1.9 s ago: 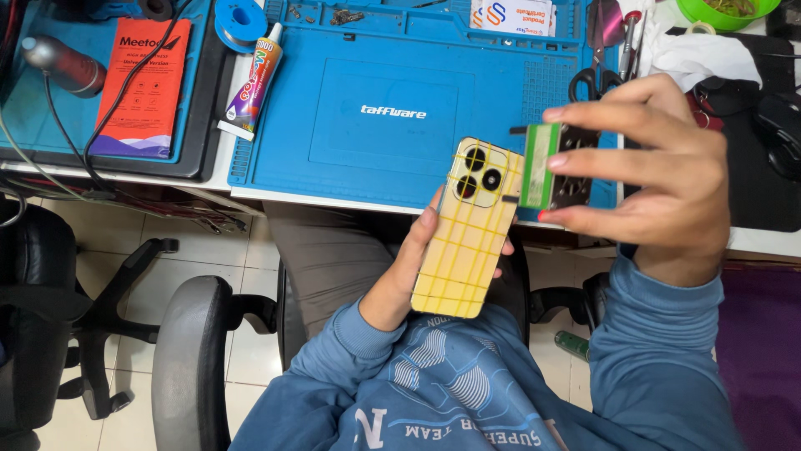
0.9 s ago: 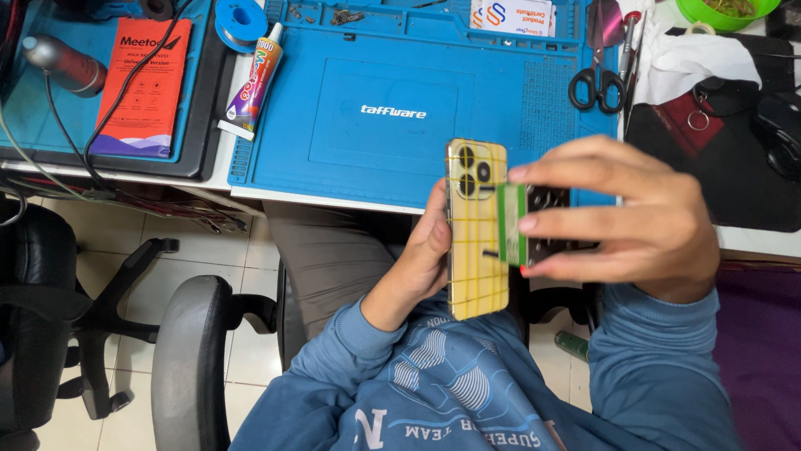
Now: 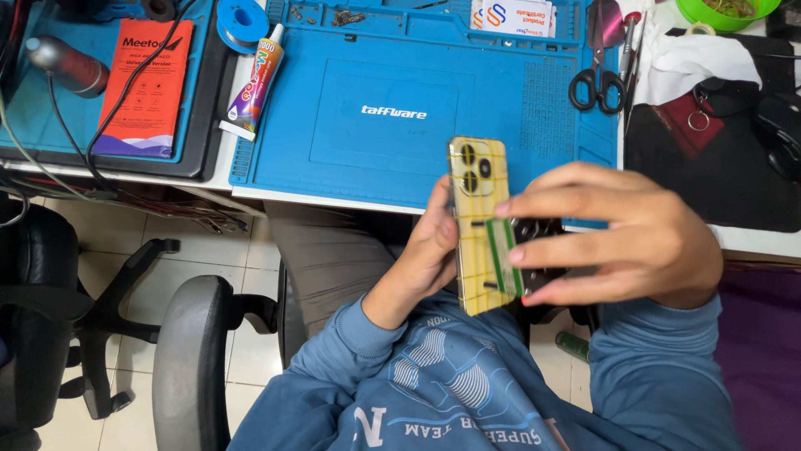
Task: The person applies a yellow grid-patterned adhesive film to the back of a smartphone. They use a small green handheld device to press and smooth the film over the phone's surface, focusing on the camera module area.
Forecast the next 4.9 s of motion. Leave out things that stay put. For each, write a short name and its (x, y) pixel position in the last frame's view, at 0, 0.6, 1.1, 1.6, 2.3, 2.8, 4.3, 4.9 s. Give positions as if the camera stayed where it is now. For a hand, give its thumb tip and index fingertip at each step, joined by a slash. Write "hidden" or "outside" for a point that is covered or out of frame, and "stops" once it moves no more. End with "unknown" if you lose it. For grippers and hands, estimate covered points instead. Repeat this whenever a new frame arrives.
gold smartphone with yellow grid bands: (481, 225) (478, 228) (479, 221) (475, 234) (456, 204) (493, 238) (476, 234) (451, 208)
green and black handheld device with fan: (524, 254) (556, 200) (514, 273) (550, 148) (501, 284) (530, 176) (570, 123) (595, 143)
left hand: (443, 220)/(475, 170) (433, 219)/(479, 170) (440, 212)/(475, 168) (435, 210)/(491, 186) (410, 194)/(464, 165) (462, 227)/(496, 180) (429, 210)/(493, 192) (392, 192)/(472, 179)
right hand: (533, 301)/(517, 249) (551, 257)/(547, 195) (526, 314)/(504, 268) (531, 198)/(546, 138) (515, 327)/(491, 285) (515, 228)/(526, 168) (548, 176)/(580, 114) (575, 200)/(608, 136)

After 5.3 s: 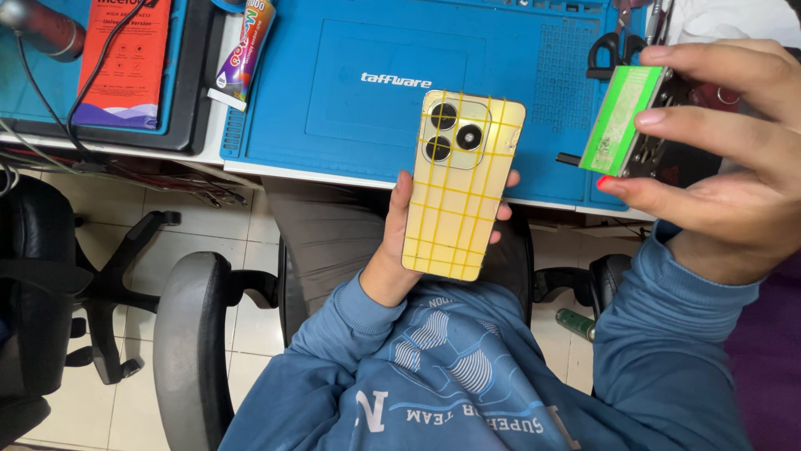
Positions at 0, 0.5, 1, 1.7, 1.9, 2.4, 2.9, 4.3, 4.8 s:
gold smartphone with yellow grid bands: (462, 185) (461, 193) (460, 181) (450, 146) (449, 129) (457, 115) (466, 119) (441, 122) (441, 122)
green and black handheld device with fan: (632, 123) (628, 150) (632, 148) (551, 179) (547, 172) (584, 140) (568, 143) (528, 120) (512, 117)
left hand: (400, 169)/(486, 153) (401, 194)/(485, 159) (398, 164)/(483, 150) (389, 134)/(457, 113) (390, 109)/(455, 98) (416, 97)/(444, 61) (460, 134)/(408, 49) (400, 162)/(394, 84) (401, 160)/(405, 87)
right hand: (605, 184)/(650, 114) (593, 209)/(649, 147) (603, 209)/(648, 146) (560, 220)/(552, 183) (553, 220)/(548, 177) (565, 189)/(592, 141) (546, 191)/(579, 142) (541, 165)/(514, 119) (525, 158)/(512, 106)

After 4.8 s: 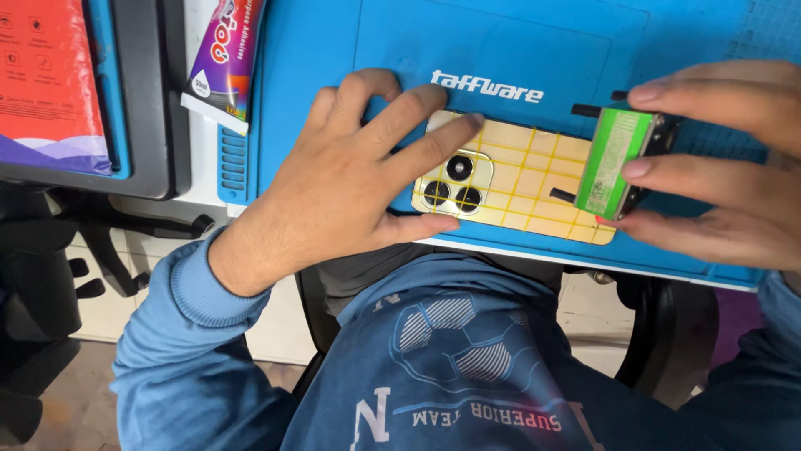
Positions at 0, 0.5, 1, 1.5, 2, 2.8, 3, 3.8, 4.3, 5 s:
green and black handheld device with fan: (623, 165) (608, 173) (621, 158) (620, 156) (615, 159) (616, 152) (618, 151) (615, 151) (632, 147) (612, 145)
left hand: (451, 227)/(467, 127) (448, 223)/(460, 126) (443, 204)/(443, 117) (389, 116)/(379, 112) (380, 133)/(430, 126) (396, 115)/(387, 104) (389, 114)/(377, 108) (460, 231)/(477, 158) (388, 135)/(340, 144) (342, 130)/(360, 119)
right hand: (624, 218)/(633, 168) (603, 222)/(607, 179) (617, 210)/(622, 164) (620, 203)/(625, 163) (611, 207)/(617, 168) (612, 199)/(618, 160) (612, 201)/(620, 159) (608, 202)/(612, 160) (614, 202)/(627, 158) (588, 180)/(610, 147)

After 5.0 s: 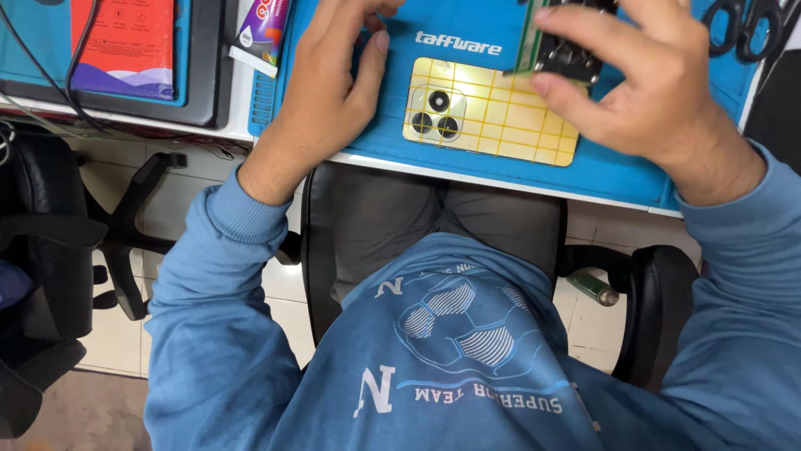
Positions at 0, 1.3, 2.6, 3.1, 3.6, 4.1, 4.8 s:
gold smartphone with yellow grid bands: (493, 113) (516, 120) (515, 121) (514, 122) (513, 125) (516, 121) (511, 117)
green and black handheld device with fan: (563, 38) (603, 20) (596, 30) (589, 29) (586, 29) (593, 26) (596, 40)
left hand: (376, 39)/(392, 15) (448, 82)/(454, 45) (466, 90)/(461, 56) (465, 92)/(459, 62) (465, 90)/(461, 57) (456, 85)/(460, 52) (463, 79)/(461, 50)
right hand: (554, 80)/(561, 30) (599, 59)/outside (578, 84)/(600, 14) (572, 82)/(594, 15) (570, 85)/(593, 16) (577, 82)/(601, 12) (574, 96)/(608, 14)

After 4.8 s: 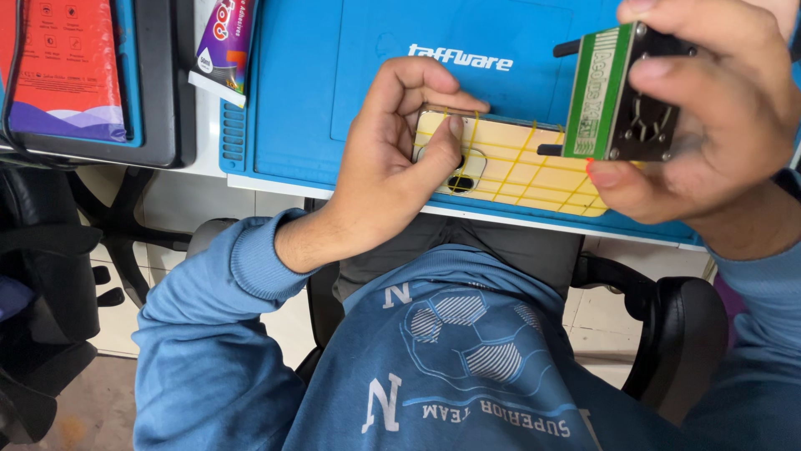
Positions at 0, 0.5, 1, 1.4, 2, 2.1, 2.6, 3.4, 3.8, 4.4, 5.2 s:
gold smartphone with yellow grid bands: (516, 162) (534, 166) (530, 166) stops
green and black handheld device with fan: (626, 93) (620, 85) (611, 80) (608, 81) (603, 83) (599, 84) (604, 76) stops
left hand: (456, 125)/(453, 93) (506, 149)/(501, 117) (509, 137)/(513, 114) (506, 137)/(510, 114) (506, 145)/(510, 116) (509, 145)/(510, 115) (492, 127)/(506, 118) (491, 142)/(506, 117) (497, 143)/(515, 116) (498, 141)/(511, 120) (507, 144)/(512, 118)
right hand: (591, 158)/(645, 62) (580, 148)/(651, 46) (566, 135)/(633, 44) (563, 136)/(629, 46) (560, 140)/(623, 49) (558, 140)/(621, 53) (564, 135)/(625, 41) (561, 134)/(623, 46) unknown

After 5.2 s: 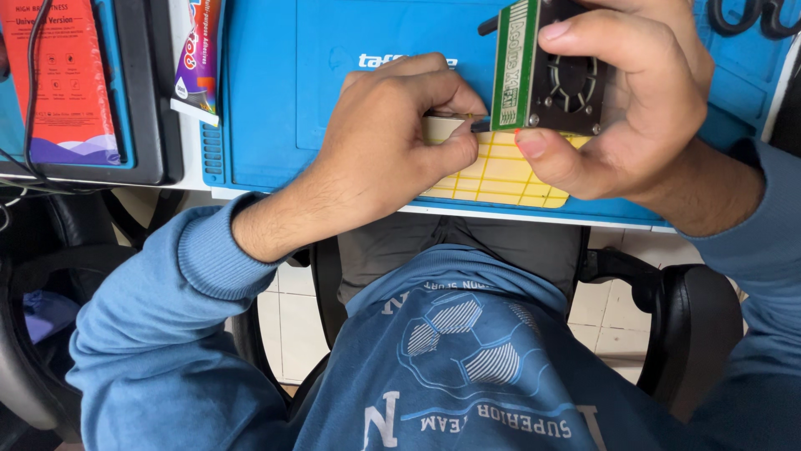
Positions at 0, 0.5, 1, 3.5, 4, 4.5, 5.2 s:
gold smartphone with yellow grid bands: (494, 162) (494, 161) (490, 163) (453, 151) (453, 151) (462, 163) (488, 166)
green and black handheld device with fan: (551, 65) (547, 64) (545, 66) (520, 93) (381, 130) (296, 105) (333, 116)
left hand: (471, 140)/(474, 114) (470, 139)/(468, 120) (458, 137)/(473, 115) (369, 224)/(303, 95) (355, 188)/(309, 95) (294, 177)/(220, 51) (323, 194)/(246, 58)
right hand: (519, 126)/(563, 30) (516, 123)/(563, 30) (515, 126)/(560, 32) (506, 152)/(521, 46) (447, 178)/(418, 58) (459, 192)/(405, 120) (468, 192)/(442, 110)

